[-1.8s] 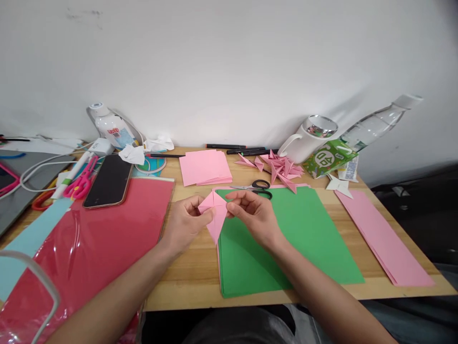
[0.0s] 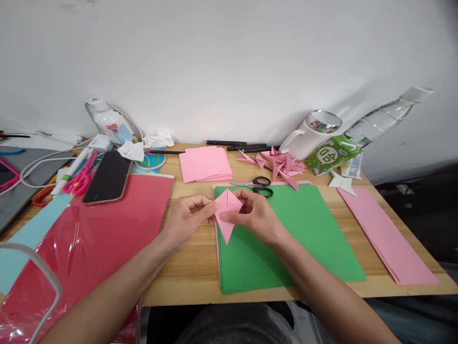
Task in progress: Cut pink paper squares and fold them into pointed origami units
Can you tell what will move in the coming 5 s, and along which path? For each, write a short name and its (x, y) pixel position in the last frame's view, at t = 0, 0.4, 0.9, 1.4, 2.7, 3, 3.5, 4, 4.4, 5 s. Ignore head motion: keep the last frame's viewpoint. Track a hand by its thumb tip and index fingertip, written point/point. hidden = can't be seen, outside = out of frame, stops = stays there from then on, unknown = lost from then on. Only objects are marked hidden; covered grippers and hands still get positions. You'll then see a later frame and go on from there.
folded pink origami paper: (228, 211) (227, 208) (223, 210) (220, 210) (218, 217) (219, 220) (221, 221) (227, 204) (223, 217) (218, 222)
left hand: (223, 205)/(217, 216) (221, 198)/(219, 214) (223, 208)/(218, 207) (219, 204)/(221, 198) (220, 205)/(215, 197) (222, 206)/(216, 190) (225, 207)/(220, 216) (235, 215)/(233, 228) (230, 210)/(225, 215) (217, 202)/(200, 226)
right hand: (220, 221)/(228, 205) (221, 217)/(229, 203) (215, 221)/(239, 207) (223, 209)/(223, 198) (221, 206)/(222, 206) (219, 209)/(221, 209) (221, 211)/(225, 211) (231, 197)/(232, 200) (225, 206)/(230, 209) (221, 212)/(231, 214)

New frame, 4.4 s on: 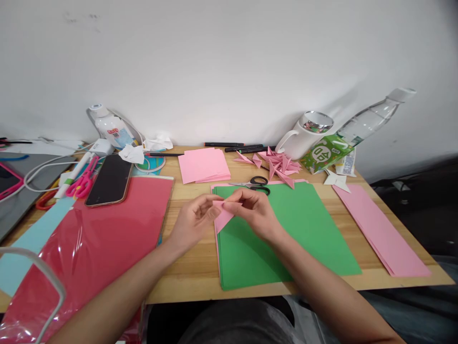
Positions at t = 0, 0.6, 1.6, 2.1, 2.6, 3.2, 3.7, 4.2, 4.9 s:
folded pink origami paper: (222, 215) (217, 219) (214, 197) (207, 191) (203, 194) (207, 197) (217, 206) (218, 197) (212, 196)
left hand: (228, 207)/(224, 213) (216, 201)/(200, 223) (219, 196)/(216, 205) (217, 199)/(214, 193) (209, 189)/(210, 191) (212, 193)/(210, 203) (216, 208)/(228, 203) (227, 203)/(222, 213) (222, 202)/(220, 206)
right hand: (223, 204)/(228, 207) (220, 209)/(230, 212) (246, 235)/(222, 259) unknown

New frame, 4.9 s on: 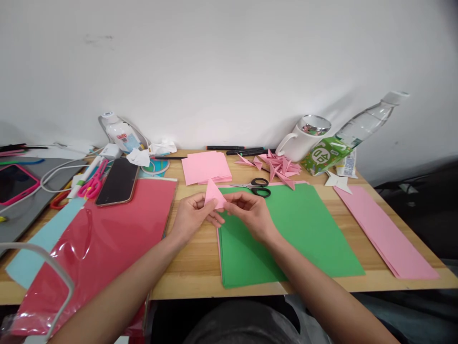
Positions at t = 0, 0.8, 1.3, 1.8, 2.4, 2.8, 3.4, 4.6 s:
folded pink origami paper: (213, 196) (215, 203) (211, 203) (211, 204) (210, 206) (214, 209) (213, 205) (216, 208)
left hand: (223, 201)/(221, 205) (225, 207)/(221, 207) (220, 205)/(222, 205) (218, 204)/(220, 203) (216, 207)/(215, 201) (221, 207)/(219, 207) stops
right hand: (222, 206)/(223, 200) (223, 202)/(224, 207) (221, 207)/(224, 205) (222, 205)/(221, 204) (223, 209)/(219, 208) (227, 200)/(222, 211) (224, 206)/(224, 210) (227, 201)/(226, 204)

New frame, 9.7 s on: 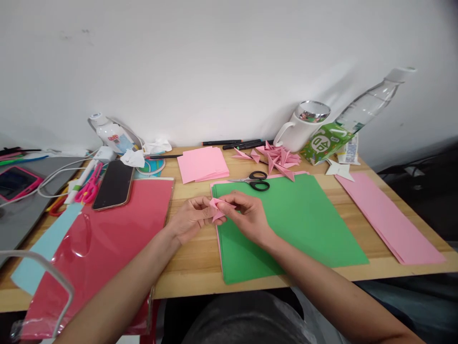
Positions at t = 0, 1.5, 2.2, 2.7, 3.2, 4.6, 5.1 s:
folded pink origami paper: (218, 208) (224, 197) (226, 193) (221, 189) (227, 194) (221, 198) (218, 200)
left hand: (222, 210)/(217, 210) (227, 205)/(221, 214) (222, 206)/(225, 213) (222, 204)/(220, 211) (222, 206)/(219, 215) (223, 203)/(220, 202) (221, 200)/(218, 202)
right hand: (218, 204)/(215, 208) (220, 198)/(220, 193) (223, 195)/(223, 188) (218, 206)/(222, 182) (217, 209)/(218, 189) (224, 197)/(222, 191) (221, 200)/(220, 200)

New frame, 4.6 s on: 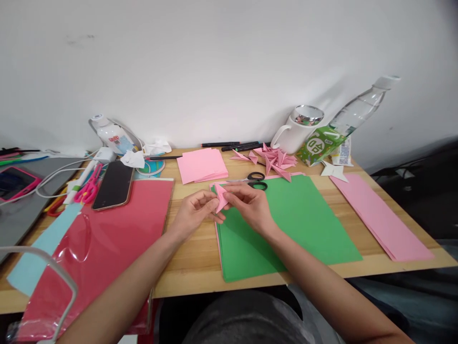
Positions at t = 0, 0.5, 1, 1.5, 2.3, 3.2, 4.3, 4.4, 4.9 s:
folded pink origami paper: (221, 198) (218, 200) (216, 205) (219, 205) (217, 208) (222, 201) (222, 204) (222, 204) (226, 197)
left hand: (222, 201)/(220, 202) (220, 200)/(218, 201) (222, 201)/(228, 199) (223, 202)/(229, 206) (225, 202)/(228, 203) (214, 195)/(217, 201) (224, 204)/(220, 206) (224, 203)/(222, 205) (227, 210)/(231, 200)
right hand: (224, 196)/(222, 191) (221, 199)/(220, 200) (224, 198)/(222, 201) (227, 196)/(226, 197) (223, 201)/(226, 198) (224, 198)/(226, 193) (220, 200)/(223, 198) (221, 197)/(224, 196) (227, 191)/(230, 190)

